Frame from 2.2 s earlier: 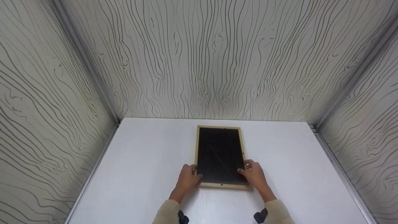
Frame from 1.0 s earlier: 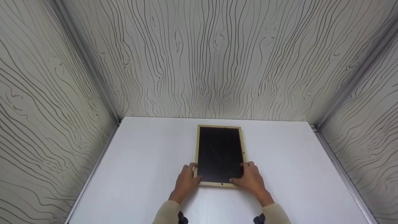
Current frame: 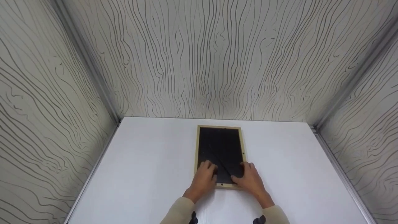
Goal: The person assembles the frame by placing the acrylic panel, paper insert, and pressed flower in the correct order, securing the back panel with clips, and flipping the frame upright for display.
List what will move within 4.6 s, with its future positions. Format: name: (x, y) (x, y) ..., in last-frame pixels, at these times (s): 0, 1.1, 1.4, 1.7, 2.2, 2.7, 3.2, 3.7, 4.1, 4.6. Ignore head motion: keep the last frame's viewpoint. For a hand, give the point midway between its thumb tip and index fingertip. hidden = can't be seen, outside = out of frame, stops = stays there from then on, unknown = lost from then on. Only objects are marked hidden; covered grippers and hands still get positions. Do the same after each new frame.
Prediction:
left hand: (221, 176) (233, 175) (235, 177) (236, 175) (237, 174) stops
right hand: (242, 176) (249, 169) (251, 172) (253, 177) (252, 178) (251, 178) stops

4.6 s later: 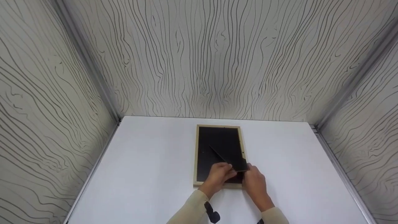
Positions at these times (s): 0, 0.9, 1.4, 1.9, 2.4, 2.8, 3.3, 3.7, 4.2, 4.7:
left hand: (237, 171) (236, 171) (236, 172) (236, 176) (234, 180) (231, 179) (225, 172) (210, 165) (195, 168) (198, 172)
right hand: (250, 176) (251, 177) (249, 181) (253, 183) (253, 182) (250, 184) (246, 184) (243, 184) (240, 185) (231, 187)

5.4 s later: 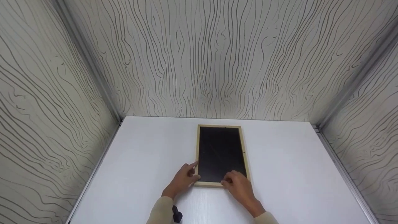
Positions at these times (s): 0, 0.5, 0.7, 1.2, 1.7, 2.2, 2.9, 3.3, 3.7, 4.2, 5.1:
right hand: (228, 187) (227, 186) (226, 187) (226, 187) (226, 187) (227, 186) (226, 185) (226, 186) (226, 186) (237, 173) (250, 166)

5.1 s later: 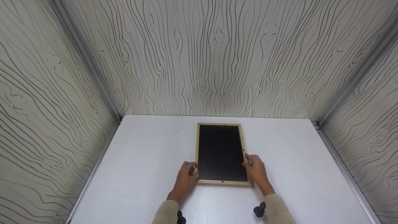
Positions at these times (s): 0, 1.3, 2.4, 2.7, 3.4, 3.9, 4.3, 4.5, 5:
right hand: (249, 164) (249, 164) (249, 165) (249, 167) (245, 153) stops

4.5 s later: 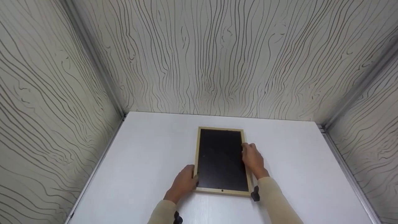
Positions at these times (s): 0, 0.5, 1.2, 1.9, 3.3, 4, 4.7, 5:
left hand: (201, 177) (200, 176) (200, 175) (202, 177) (206, 153) stops

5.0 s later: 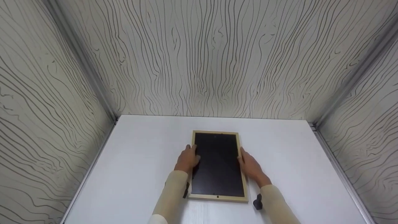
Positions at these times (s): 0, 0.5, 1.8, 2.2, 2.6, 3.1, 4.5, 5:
left hand: (202, 155) (203, 156) (201, 156) (202, 156) (201, 155) (200, 161) (199, 166) (199, 165)
right hand: (245, 157) (245, 157) (245, 157) (245, 157) (244, 157) (240, 146) (225, 143) (225, 143)

